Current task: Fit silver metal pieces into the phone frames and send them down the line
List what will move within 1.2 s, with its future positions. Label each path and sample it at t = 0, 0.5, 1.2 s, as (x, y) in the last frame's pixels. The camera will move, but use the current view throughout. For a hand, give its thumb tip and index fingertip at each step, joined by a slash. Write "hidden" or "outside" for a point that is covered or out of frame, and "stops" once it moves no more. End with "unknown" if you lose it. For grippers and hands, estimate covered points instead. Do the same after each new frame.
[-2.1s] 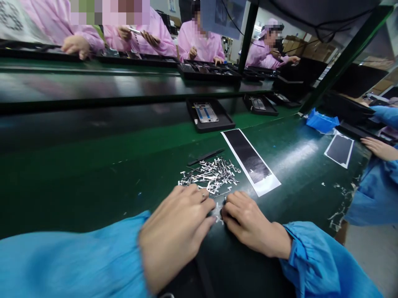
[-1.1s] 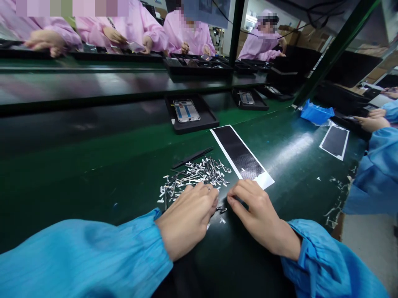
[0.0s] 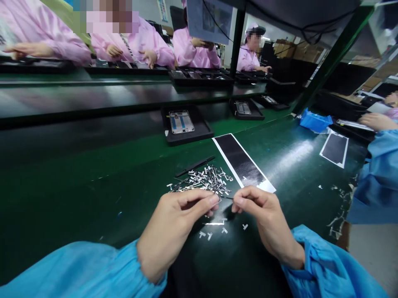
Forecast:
thin silver metal strip: (225, 198) (224, 222) (222, 249)
left hand: (221, 196)/(219, 207) (225, 219)/(221, 235) (231, 238)/(227, 254)
right hand: (235, 199)/(234, 209) (227, 215)/(225, 226) (228, 229)/(232, 244)

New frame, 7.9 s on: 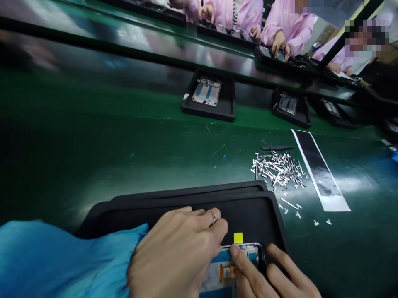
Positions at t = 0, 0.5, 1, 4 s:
thin silver metal strip: (226, 247) (224, 248) (214, 249) hidden

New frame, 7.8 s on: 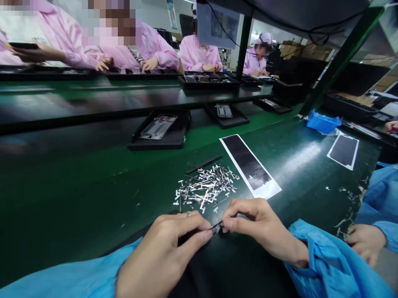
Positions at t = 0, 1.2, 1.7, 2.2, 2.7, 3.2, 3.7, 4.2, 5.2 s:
thin silver metal strip: (216, 225) outside outside outside outside outside outside outside outside
left hand: (212, 228)/(213, 245) outside outside outside outside outside outside outside outside
right hand: (224, 223)/(223, 231) (271, 228)/(265, 220) outside outside outside outside outside outside outside

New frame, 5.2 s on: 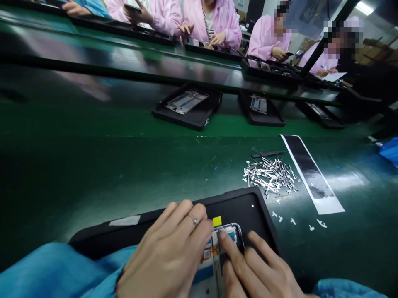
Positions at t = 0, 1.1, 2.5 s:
thin silver metal strip: (216, 229) (208, 230) (204, 231)
left hand: (202, 237)/(215, 234) (200, 222)/(197, 239) (181, 230)/(191, 248)
right hand: (244, 268)/(228, 269) (226, 273)/(218, 269) (224, 271)/(219, 263)

